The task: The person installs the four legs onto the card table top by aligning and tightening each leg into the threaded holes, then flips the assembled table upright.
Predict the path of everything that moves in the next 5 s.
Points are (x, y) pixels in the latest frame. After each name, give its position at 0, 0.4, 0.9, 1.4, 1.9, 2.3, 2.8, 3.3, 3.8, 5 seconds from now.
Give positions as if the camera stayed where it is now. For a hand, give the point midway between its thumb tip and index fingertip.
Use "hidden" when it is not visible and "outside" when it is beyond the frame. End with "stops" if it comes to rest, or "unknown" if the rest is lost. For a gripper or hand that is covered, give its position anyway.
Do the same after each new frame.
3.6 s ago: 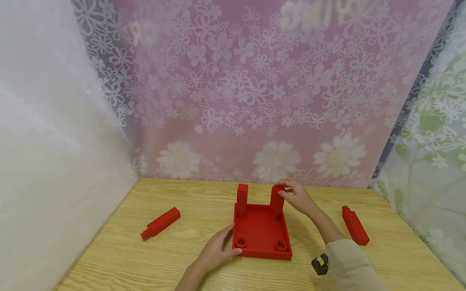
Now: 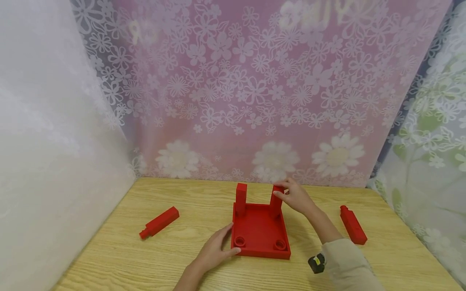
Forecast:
red table leg: (353, 226) (353, 226) (353, 226) (353, 226) (353, 226) (352, 224) (353, 222) (352, 220) (348, 211) (312, 203)
right hand: (278, 189) (278, 189) (278, 188) (304, 186) (343, 202) (354, 218) (358, 225) (359, 224) (356, 214) (320, 205)

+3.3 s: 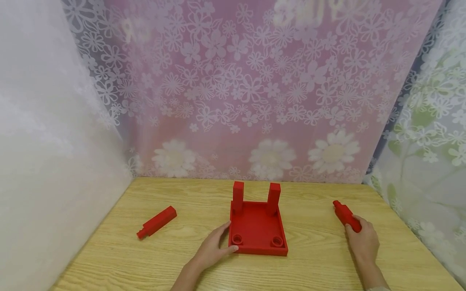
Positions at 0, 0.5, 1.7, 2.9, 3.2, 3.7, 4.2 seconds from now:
red table leg: (347, 217) (343, 208) (307, 200) (263, 217) (256, 223) (255, 228) (249, 226)
right hand: (355, 220) (352, 210) (315, 202) (274, 220) (269, 224) (266, 223) (259, 220)

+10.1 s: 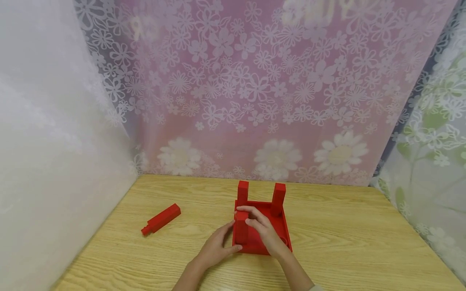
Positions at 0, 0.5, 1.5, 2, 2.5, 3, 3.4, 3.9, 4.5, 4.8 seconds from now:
right hand: (246, 213) (243, 215) (244, 212) (245, 214) (243, 214) (243, 214) (244, 214) (244, 215) (277, 222) (287, 229)

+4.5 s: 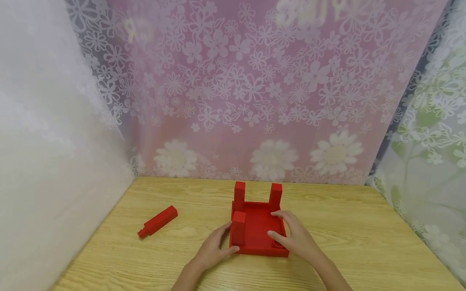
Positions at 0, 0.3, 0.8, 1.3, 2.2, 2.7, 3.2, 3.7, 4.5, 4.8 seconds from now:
red table leg: (159, 221) (159, 221) (159, 221) (159, 221) (159, 221) (164, 216) (167, 213) (183, 207) (216, 200) (226, 197)
left hand: (240, 232) (240, 233) (239, 232) (240, 232) (182, 215) (176, 212) (180, 207) (194, 199) (224, 189) (233, 186)
right hand: (273, 222) (284, 229) (287, 236) (288, 236) unknown

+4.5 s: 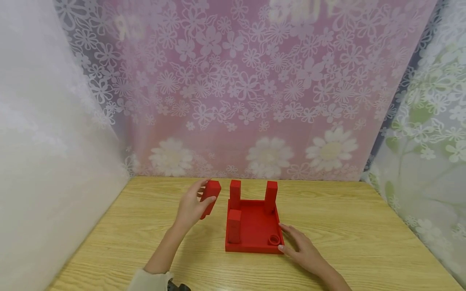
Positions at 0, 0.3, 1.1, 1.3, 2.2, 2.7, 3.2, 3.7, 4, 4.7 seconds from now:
red table leg: (209, 200) (219, 196) (238, 192) (245, 192) (271, 212) (279, 221) (280, 224) stops
left hand: (219, 188) (228, 185) (245, 182) (251, 182) (278, 202) (286, 210) (287, 214) (287, 217) (290, 215) (287, 212)

